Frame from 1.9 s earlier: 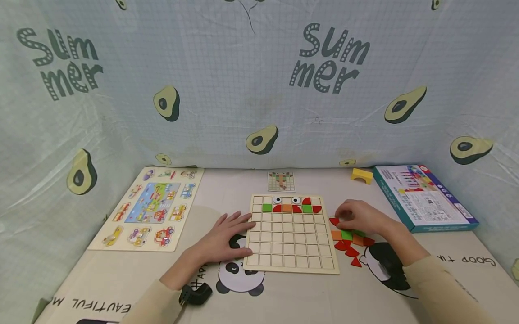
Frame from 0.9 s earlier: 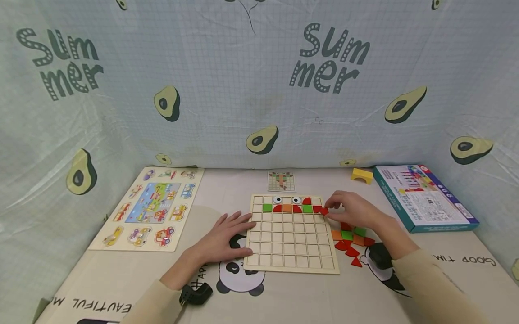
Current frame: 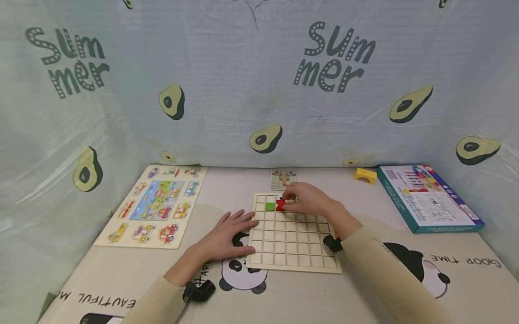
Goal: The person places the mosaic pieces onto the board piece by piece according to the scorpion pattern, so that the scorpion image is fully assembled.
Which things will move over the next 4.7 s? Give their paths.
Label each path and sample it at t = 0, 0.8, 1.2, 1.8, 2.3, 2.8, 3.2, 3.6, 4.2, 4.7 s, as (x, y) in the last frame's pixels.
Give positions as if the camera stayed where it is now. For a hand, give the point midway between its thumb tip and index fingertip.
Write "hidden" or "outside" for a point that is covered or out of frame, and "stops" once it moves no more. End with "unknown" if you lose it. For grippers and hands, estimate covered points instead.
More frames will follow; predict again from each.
red quarter-circle mosaic piece: (281, 203) (260, 205) stops
right hand: (279, 206) (259, 206) (260, 207) (260, 207) (271, 200) (291, 200) (309, 202) (324, 204) (341, 211) (348, 219)

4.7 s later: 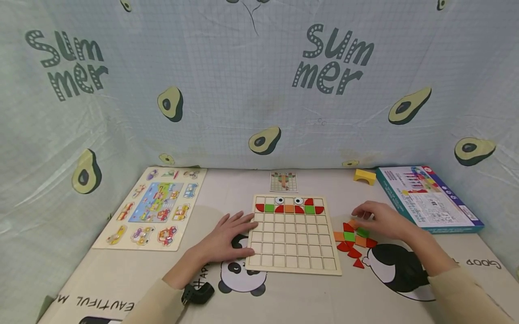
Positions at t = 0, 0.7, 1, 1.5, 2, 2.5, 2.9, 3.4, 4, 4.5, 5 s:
red quarter-circle mosaic piece: (348, 228) (348, 228) (347, 227) (343, 225) (341, 224) (335, 216) (321, 210) (310, 205) (295, 198) (280, 195) (272, 197)
right hand: (348, 221) (348, 225) (344, 225) (339, 226) (337, 226) (331, 218) (320, 213) (305, 208) (288, 203) (274, 199) (266, 200)

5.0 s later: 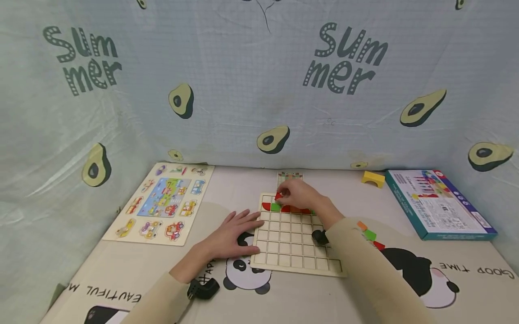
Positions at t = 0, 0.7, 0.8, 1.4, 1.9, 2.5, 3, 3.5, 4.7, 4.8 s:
right hand: (273, 199) (272, 199) (272, 200) (274, 200) (282, 198) (308, 204) (325, 208) (341, 214) (361, 232) (361, 232)

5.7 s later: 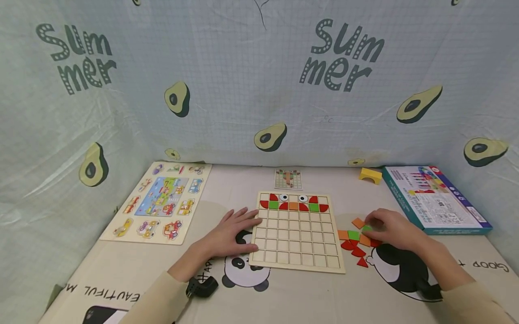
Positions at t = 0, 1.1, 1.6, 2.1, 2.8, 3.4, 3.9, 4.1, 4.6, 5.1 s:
green square mosaic piece: (367, 229) (348, 217) (311, 209) (287, 213) stops
right hand: (359, 230) (343, 220) (305, 212) (280, 215) (285, 212) (277, 218) (290, 213) (305, 211) (339, 227) (345, 233)

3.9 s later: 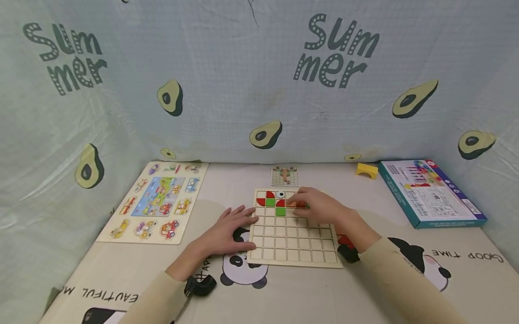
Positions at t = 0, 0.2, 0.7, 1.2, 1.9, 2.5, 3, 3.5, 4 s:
green square mosaic piece: (351, 231) (351, 231) (351, 231) (349, 228) (344, 220) (305, 211) stops
right hand: (286, 210) (302, 208) (336, 223) (341, 229) (336, 223) (298, 213) (296, 214) (306, 211) (328, 222)

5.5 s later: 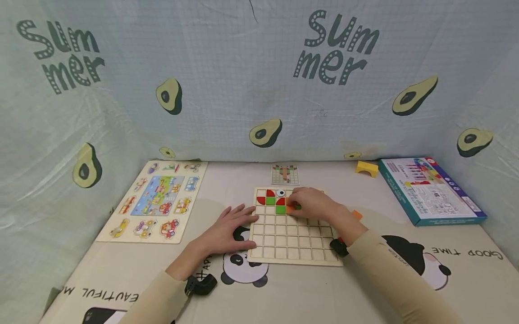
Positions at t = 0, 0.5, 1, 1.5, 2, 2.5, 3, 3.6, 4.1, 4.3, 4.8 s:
orange square mosaic piece: (357, 215) (356, 215) (356, 215) (355, 215) (327, 206) (297, 214) (292, 218) stops
right hand: (285, 212) (299, 206) (335, 209) (347, 215) (319, 209) (290, 215) (286, 220) (289, 219) (318, 221) (328, 229) (338, 239)

